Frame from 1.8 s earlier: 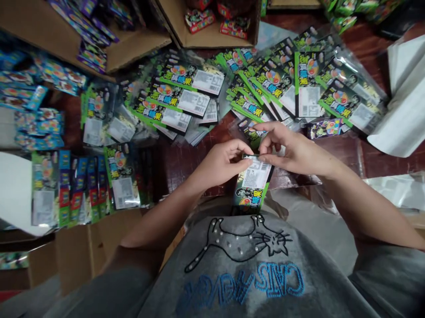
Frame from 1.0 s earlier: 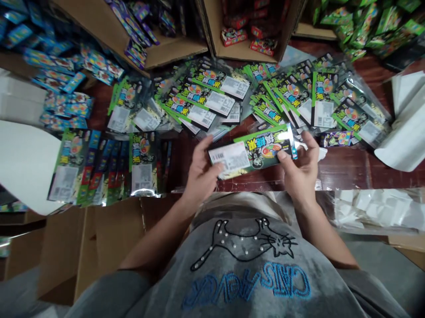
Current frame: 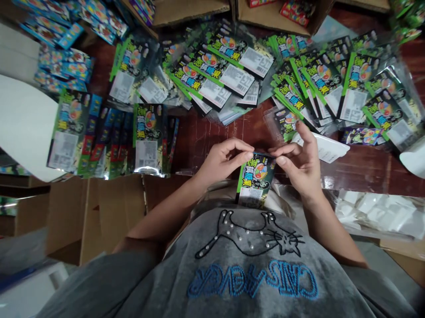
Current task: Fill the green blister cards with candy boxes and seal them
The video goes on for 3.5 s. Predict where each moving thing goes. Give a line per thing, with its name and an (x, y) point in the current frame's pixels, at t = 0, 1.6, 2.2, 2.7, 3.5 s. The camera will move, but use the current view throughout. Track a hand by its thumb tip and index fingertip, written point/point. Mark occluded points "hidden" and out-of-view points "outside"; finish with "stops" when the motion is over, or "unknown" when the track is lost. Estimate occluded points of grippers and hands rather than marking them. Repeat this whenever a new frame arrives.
green blister card: (255, 179) (146, 136) (139, 132) stops
green blister card: hidden hidden hidden (236, 141) (246, 170)
right hand: (273, 160)/(293, 122) (136, 90)/(141, 92) (243, 95)/(242, 94) (238, 121)/(229, 103) (263, 170)/(270, 168)

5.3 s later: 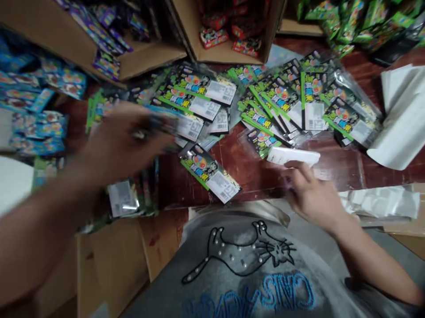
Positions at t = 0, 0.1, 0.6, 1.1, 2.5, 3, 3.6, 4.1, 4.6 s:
green blister card: (210, 173) (210, 173) (213, 180) (218, 186) (218, 185) (216, 181) (214, 181) (214, 179) (218, 179)
blue candy box: hidden (243, 173) (256, 172) (262, 171) (248, 179) (246, 182) (242, 181) hidden hidden
purple candy box: (288, 183) (285, 183) (271, 184) (276, 176) (259, 183) (256, 183) (250, 179) (254, 175) (247, 175)
right hand: (288, 183)/(284, 172) (274, 188)/(274, 177) (269, 199)/(267, 169) (261, 183)/(267, 156) (250, 200)/(246, 168) (246, 196)/(242, 175) (246, 202)/(238, 165) (254, 194)/(244, 169) (246, 193)/(238, 158)

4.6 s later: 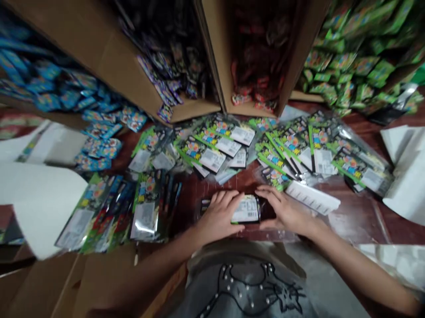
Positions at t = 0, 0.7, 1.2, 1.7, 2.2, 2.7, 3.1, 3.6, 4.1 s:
green blister card: (232, 208) (230, 207) (230, 207) (230, 207) (230, 207) (231, 208) (237, 212) (237, 212) (237, 216)
red candy box: hidden (241, 89) (293, 202) (290, 216) (287, 217) (287, 217) (278, 204) (275, 214) (267, 217)
green candy box: hidden (339, 64) (359, 236) (311, 221) (319, 214) (305, 218) (292, 212) (289, 221) (279, 217)
left hand: (242, 228)/(246, 195) (261, 92)/(262, 92) (287, 198)/(290, 194) (297, 218)/(298, 208) (288, 236)/(288, 203) (265, 233)/(275, 190) (247, 229)/(250, 197) (249, 233)/(249, 198) (249, 232)/(251, 201)
right hand: (259, 227)/(254, 190) (325, 77)/(328, 70) (352, 218)/(351, 214) (326, 237)/(325, 210) (314, 216)/(323, 205) (305, 242)/(300, 205) (281, 225)/(281, 199) (278, 234)/(276, 209) (277, 239)/(271, 202)

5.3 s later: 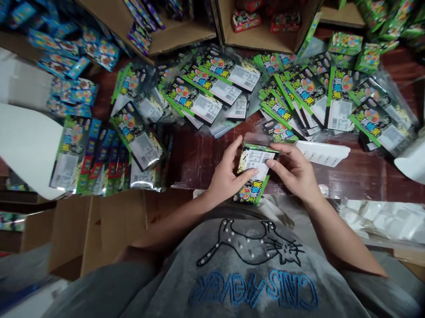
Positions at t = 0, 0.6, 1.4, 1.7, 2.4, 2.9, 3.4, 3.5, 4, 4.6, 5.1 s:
green blister card: (254, 173) (249, 180) (259, 183) (263, 175) (269, 180) (269, 180) (258, 172) (258, 173) (255, 177) (249, 185) (246, 188)
folded white sticker sheet: (322, 154) (322, 154) (322, 154) (315, 153) (317, 162) (315, 162) (294, 138) (294, 138) (297, 140) (293, 138) (289, 136)
left hand: (258, 172)/(241, 136) (243, 155)/(242, 151) (259, 158)/(256, 157) (269, 151)/(273, 135) (307, 146)/(304, 142) (312, 140)/(302, 145) (257, 152)/(260, 140) (260, 152)/(262, 142) (291, 136)/(302, 109) (246, 157)/(246, 158) (246, 161)/(251, 157)
right hand: (267, 164)/(271, 145) (266, 161)/(266, 153) (297, 167)/(294, 155) (324, 159)/(331, 145) (344, 158)/(339, 164) (355, 158)/(348, 158) (348, 142)/(347, 141) (342, 132)/(341, 136) (311, 143)/(311, 143) (256, 157)/(259, 157) (257, 168)/(255, 128)

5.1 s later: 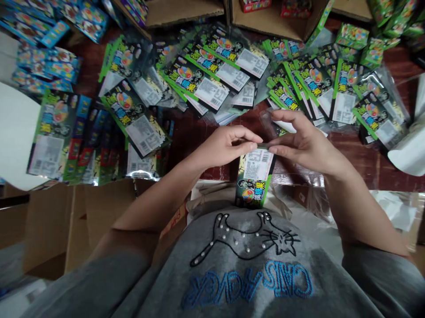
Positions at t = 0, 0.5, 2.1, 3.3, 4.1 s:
green blister card: (254, 177) (254, 180) (242, 175) (255, 190) (260, 198)
left hand: (257, 148)/(262, 145) (251, 149)/(254, 150) (238, 155)/(235, 132) (252, 167)/(248, 161) (259, 180)/(259, 171)
right hand: (271, 154)/(269, 114) (270, 151)/(282, 107) (285, 169)/(317, 127) (270, 172)/(294, 130) (286, 183)/(300, 142)

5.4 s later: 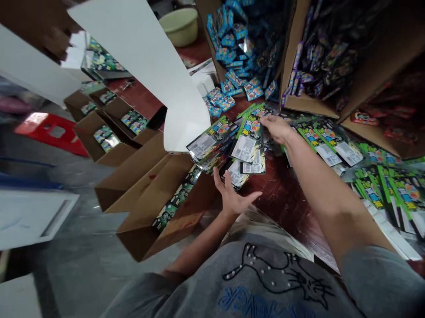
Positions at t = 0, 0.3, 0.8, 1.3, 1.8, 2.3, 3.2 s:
green blister card: hidden (247, 159) (237, 159) stops
green blister card: hidden hidden hidden hidden (298, 180) (322, 215) (320, 228)
green blister card: (320, 146) (320, 146) (320, 146) (313, 166) (298, 151) (302, 147) (302, 147)
left hand: (262, 195)/(228, 171) (253, 185)/(230, 168) (259, 194)/(252, 177) (309, 171)/(289, 162) (303, 174)/(290, 169) (316, 218)/(320, 218) (327, 239)/(326, 223)

